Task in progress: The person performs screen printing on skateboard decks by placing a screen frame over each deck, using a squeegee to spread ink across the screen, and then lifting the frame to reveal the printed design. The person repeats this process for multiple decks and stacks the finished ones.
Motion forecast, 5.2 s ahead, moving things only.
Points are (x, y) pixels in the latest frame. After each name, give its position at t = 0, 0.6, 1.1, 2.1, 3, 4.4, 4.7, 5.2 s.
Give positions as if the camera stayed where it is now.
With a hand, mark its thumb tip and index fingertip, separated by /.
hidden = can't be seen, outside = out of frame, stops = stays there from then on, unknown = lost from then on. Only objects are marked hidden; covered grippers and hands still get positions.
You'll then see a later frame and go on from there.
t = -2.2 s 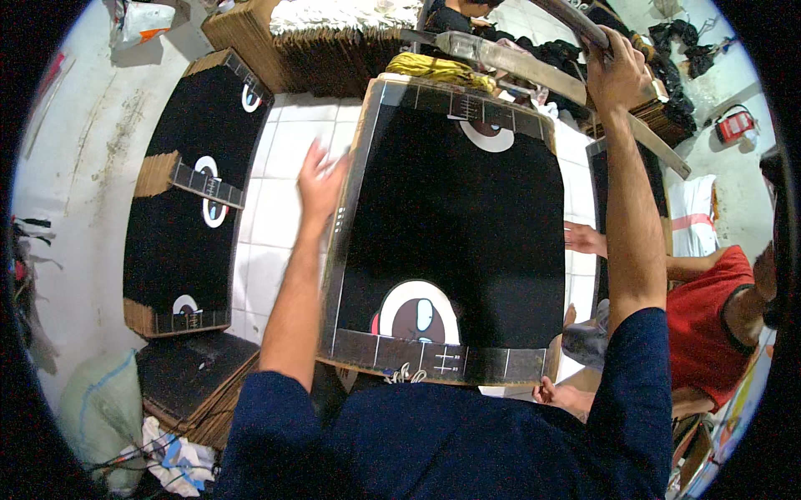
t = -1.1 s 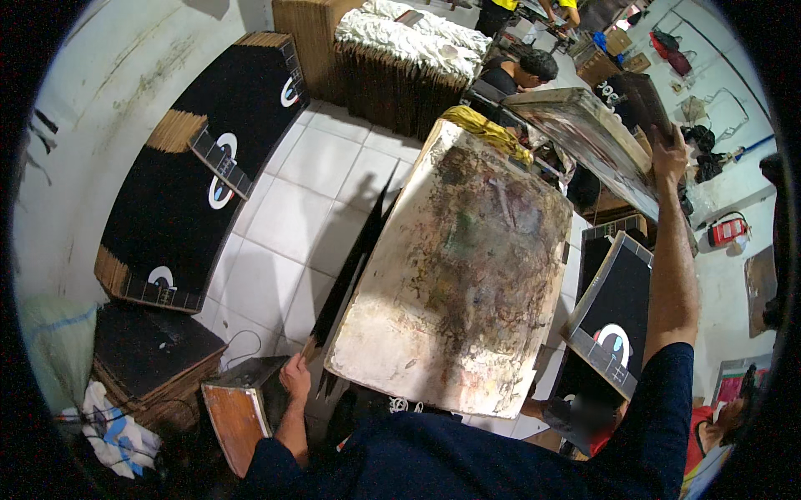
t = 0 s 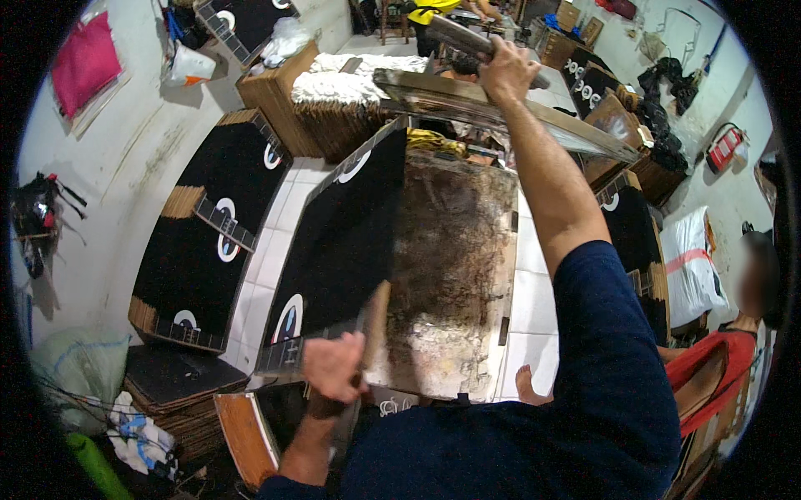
hinged screen printing frame: (488, 110) (494, 109) (490, 110) (495, 112) (467, 170) (463, 217) stops
squeegee: (482, 47) (487, 48) (514, 60) hidden (466, 151) (457, 165) (453, 205) (453, 210)
board with black eye-print fabric: (340, 256) (375, 265) (380, 273) (411, 283) (407, 274) stops
left hand: (372, 370)/(360, 335) (373, 346)/(357, 324) (258, 332)/(269, 340) (308, 334)/(290, 328) (355, 193)/(373, 196) (392, 284)/(367, 244) (393, 281)/(367, 244) (391, 271)/(368, 237)
right hand: (484, 63)/(492, 40) (485, 62)/(494, 39) (502, 65)/(507, 47) (501, 50)/(509, 35) (481, 167)/(477, 150) (455, 173)/(460, 163) (455, 209)/(457, 197) (459, 214)/(458, 203)

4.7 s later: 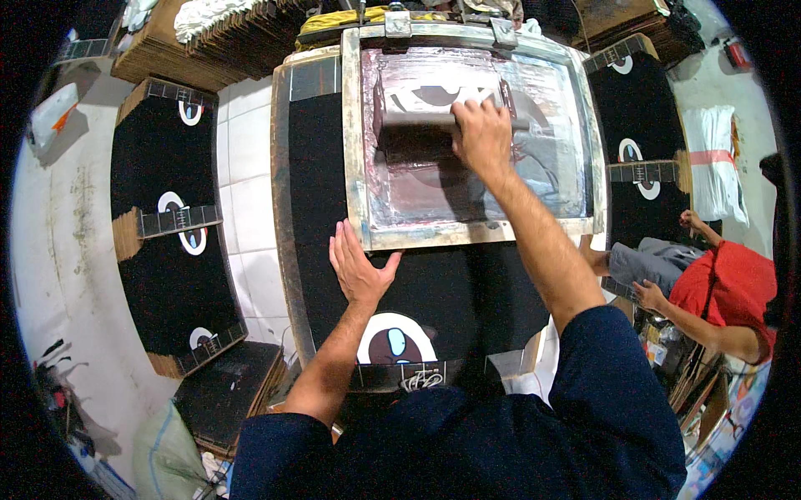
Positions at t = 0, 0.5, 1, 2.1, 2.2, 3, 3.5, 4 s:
hinged screen printing frame: (471, 137) (473, 137) (471, 135) (508, 136) (514, 126) outside outside outside
squeegee: (453, 122) (456, 131) (457, 119) (521, 87) (525, 50) hidden hidden hidden
board with black eye-print fabric: hidden hidden hidden hidden hidden hidden (315, 245) (280, 262)
left hand: (396, 251)/(345, 221) (390, 241)/(343, 210) (392, 246)/(341, 215) (372, 209)/(272, 150) (368, 193)/(251, 129) (360, 350)/(356, 348) (320, 353)/(318, 346) (266, 313)/(265, 310)
right hand: (458, 126)/(457, 109) (466, 135)/(461, 119) (457, 129)/(460, 107) (534, 127)/(545, 98) (549, 87)/(563, 60) unknown

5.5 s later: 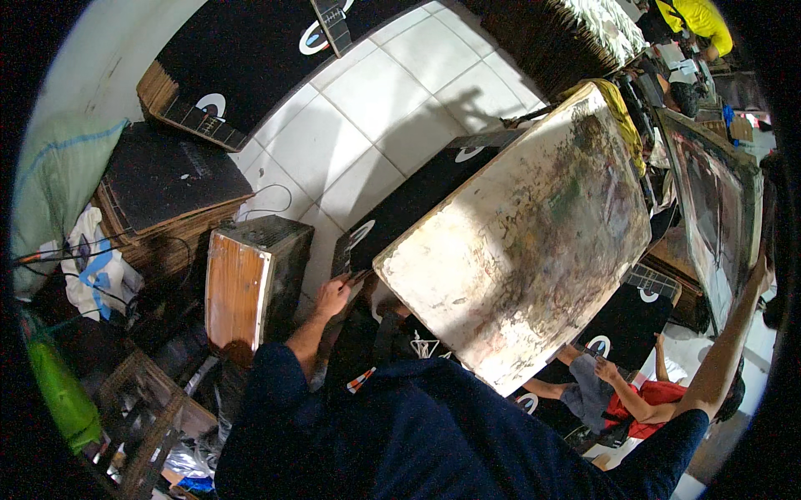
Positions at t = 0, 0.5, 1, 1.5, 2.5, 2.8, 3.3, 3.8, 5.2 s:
hinged screen printing frame: (711, 206) (712, 208) (703, 200) (704, 196) (711, 241) (716, 251) (714, 251) (708, 272) (612, 239)
squeegee: (768, 219) (768, 215) (761, 223) (754, 198) (746, 237) hidden hidden hidden (642, 202)
board with black eye-print fabric: (413, 200) (417, 196) (437, 158) (559, 260) (513, 203) (538, 256) (534, 258) (532, 256) (533, 265)
left hand: (349, 288)/(347, 277) (328, 277)/(324, 269) (376, 191)/(366, 189) (510, 335)/(539, 326) (328, 196)/(327, 210) (385, 217)/(378, 228) (401, 251)/(376, 229) (404, 238)/(380, 210) (524, 249)/(539, 197)
right hand: (759, 239)/(766, 241) (759, 239)/(766, 240) (759, 240)/(767, 241) (751, 220)/(761, 217) (747, 240)/(753, 242) (751, 237)/(756, 238) (751, 230)/(758, 233) (760, 241)/(766, 241) (636, 213)/(649, 201)

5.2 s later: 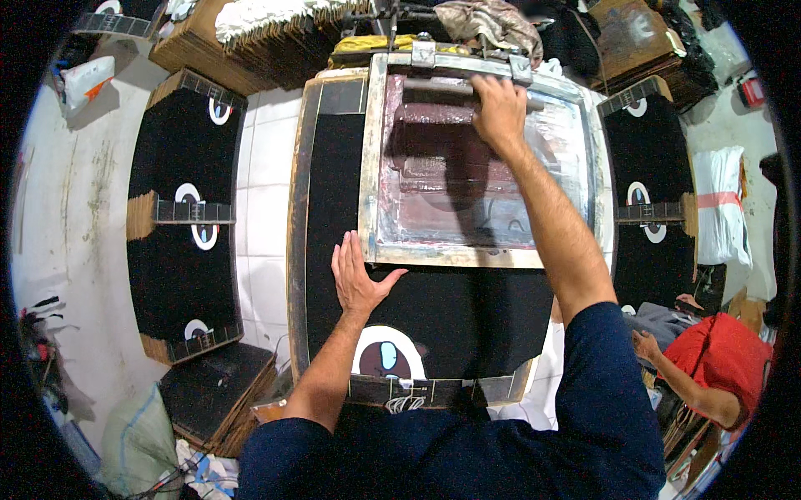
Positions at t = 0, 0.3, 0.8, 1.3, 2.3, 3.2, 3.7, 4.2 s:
squeegee: (469, 92) (451, 84) (469, 157) (472, 107) (484, 125) (475, 161) (470, 125) (466, 124)
right hand: (480, 108)/(473, 82) (454, 93)/(448, 73) (472, 156)/(462, 141) (473, 109)/(468, 97) (479, 138)/(486, 119) (469, 178)/(471, 149) (472, 133)/(467, 113) (473, 132)/(468, 117)

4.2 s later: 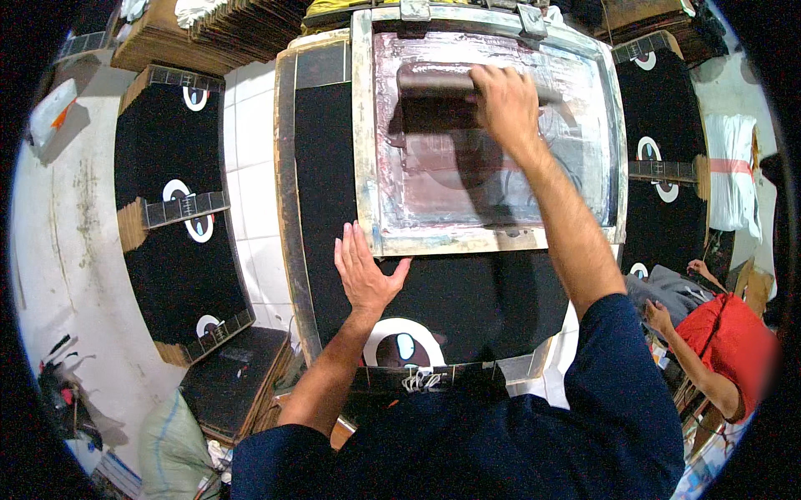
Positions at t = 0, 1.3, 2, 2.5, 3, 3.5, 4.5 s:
hinged screen printing frame: (488, 132) (491, 133) (489, 129) (502, 147) (596, 14) outside outside
squeegee: (473, 85) (483, 93) (472, 81) (506, 193) hidden hidden hidden
left hand: (406, 257)/(356, 225) (405, 252)/(354, 214) (406, 256)/(355, 216) (405, 251)/(350, 206) (287, 194)/(245, 151) (358, 333)/(361, 331) (340, 340)/(334, 334)
right hand: (482, 94)/(475, 77) (487, 104)/(485, 81) (484, 90)/(475, 71) (519, 203)/(508, 183) unknown

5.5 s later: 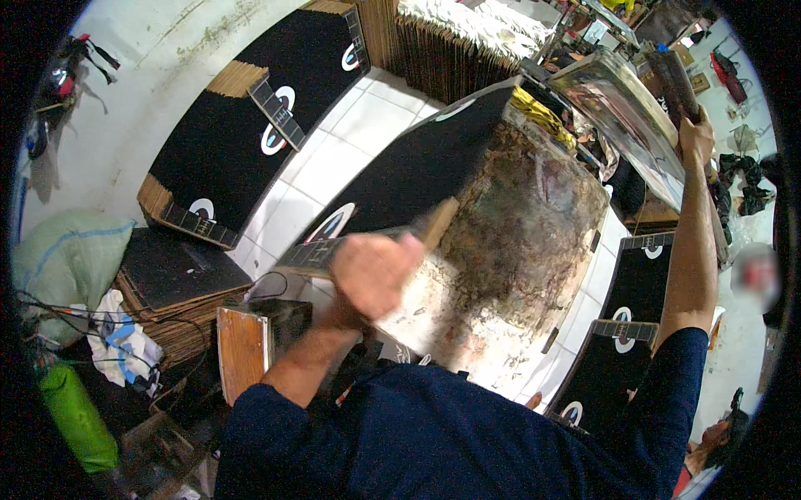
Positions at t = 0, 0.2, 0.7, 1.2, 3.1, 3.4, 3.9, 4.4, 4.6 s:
hinged screen printing frame: (626, 122) (620, 118) (636, 137) (640, 141) (643, 158) (601, 201) (560, 212) stops
squeegee: (675, 90) (674, 80) (670, 93) (685, 132) (670, 118) (593, 210) (575, 172) (561, 188) (560, 197)
board with black eye-print fabric: (407, 175) (439, 212) (449, 211) (480, 234) (494, 254) (504, 249) stops
left hand: (402, 261)/(415, 241) (500, 361)/(518, 346) (314, 229)/(295, 223) (321, 257)/(323, 273) (417, 255)/(392, 217) (497, 158)/(510, 172) (473, 249)/(466, 199) stops
right hand: (684, 110)/(693, 99) (678, 105)/(688, 93) (674, 111)/(686, 98) (681, 122)/(690, 115) (672, 138)/(681, 125) (597, 221)/(602, 204) (576, 180)/(578, 167) (555, 195)/(566, 184) (554, 206)/(563, 192)

